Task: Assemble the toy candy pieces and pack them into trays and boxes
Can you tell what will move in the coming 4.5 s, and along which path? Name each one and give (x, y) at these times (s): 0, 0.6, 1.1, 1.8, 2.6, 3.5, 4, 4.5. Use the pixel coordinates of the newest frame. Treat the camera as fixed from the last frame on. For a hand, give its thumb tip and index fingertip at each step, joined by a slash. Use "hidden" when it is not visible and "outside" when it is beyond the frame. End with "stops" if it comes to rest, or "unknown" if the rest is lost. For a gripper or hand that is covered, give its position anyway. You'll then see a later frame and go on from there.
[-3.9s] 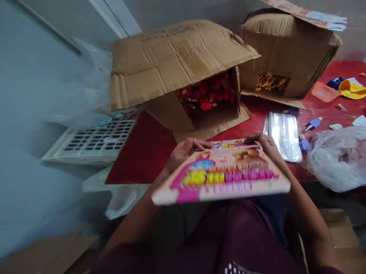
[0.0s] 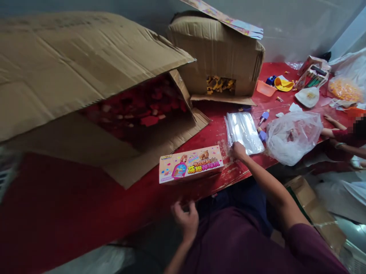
clear plastic wrapping bag: (240, 135) (253, 172) (263, 188) (256, 177) (244, 169) (196, 96) (194, 138) (196, 144)
right hand: (229, 142)/(231, 143) (278, 167)/(277, 171) (281, 206)/(280, 211) (273, 181)/(266, 182) (268, 151)/(265, 150) (216, 135)/(217, 133) (222, 144)/(222, 144) (227, 163)/(223, 164)

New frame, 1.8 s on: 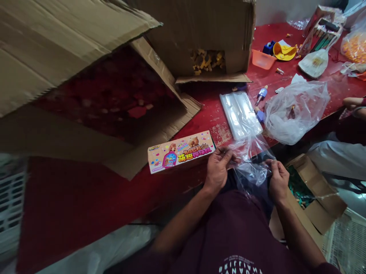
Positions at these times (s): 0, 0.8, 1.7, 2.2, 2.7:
clear plastic wrapping bag: (250, 160) (235, 153) (171, 72) (182, 124) (184, 131)
left hand: (234, 151)/(228, 149) (211, 150)/(219, 150) (140, 134)/(148, 124) (150, 153)/(156, 144) (150, 175)/(152, 173)
right hand: (270, 162)/(263, 164) (262, 131)/(260, 131) (205, 118)/(207, 117) (214, 129)/(215, 128) (220, 148)/(217, 149)

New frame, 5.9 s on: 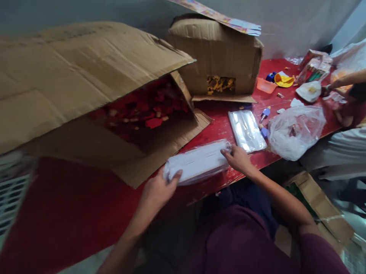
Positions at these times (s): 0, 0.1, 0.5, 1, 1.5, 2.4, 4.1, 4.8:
clear plastic wrapping bag: (198, 162) (198, 161) (197, 155) (194, 161) (189, 163) (191, 165) (197, 165) (194, 161)
right hand: (223, 150)/(227, 151) (228, 143)/(228, 148) (230, 123)/(228, 119) (156, 146)/(142, 143) (149, 148)/(138, 145) (147, 153)/(152, 156) unknown

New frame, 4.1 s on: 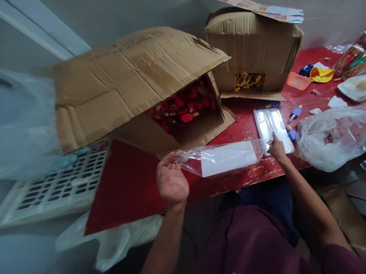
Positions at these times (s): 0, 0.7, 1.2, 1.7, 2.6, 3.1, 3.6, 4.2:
clear plastic wrapping bag: (222, 158) (221, 155) (223, 153) (223, 153) (223, 152) (227, 154) (230, 158) (230, 154)
left hand: (166, 161)/(174, 152) (215, 177)/(205, 175) (218, 177)/(217, 178) (146, 167)/(146, 163) (185, 149)/(184, 140) (179, 164)/(188, 155) (196, 177)/(195, 171) (202, 172)/(193, 166)

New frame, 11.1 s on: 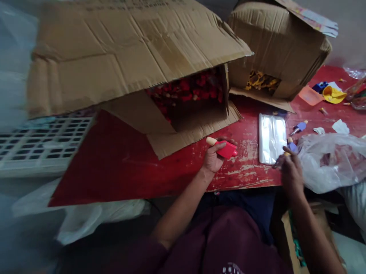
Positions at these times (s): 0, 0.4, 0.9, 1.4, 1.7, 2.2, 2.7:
red toy candy piece with beige tip: (224, 148) (221, 169) (229, 174) (230, 180) (231, 183) (232, 183) (235, 186)
small yellow plastic toy part: (287, 154) (242, 176) (246, 184) (246, 191) (247, 193) (245, 194) (246, 197)
left hand: (225, 144)/(224, 140) (225, 160)/(224, 156) (232, 165)/(229, 163) (232, 170)/(230, 167) (234, 175)/(231, 171) (237, 175)/(234, 171) (241, 180)/(238, 175)
right hand: (281, 159)/(278, 147) (244, 183)/(241, 171) (245, 189)/(248, 183) (247, 195)/(247, 192) (245, 196)/(248, 195) (244, 200)/(246, 193) (250, 197)/(242, 194)

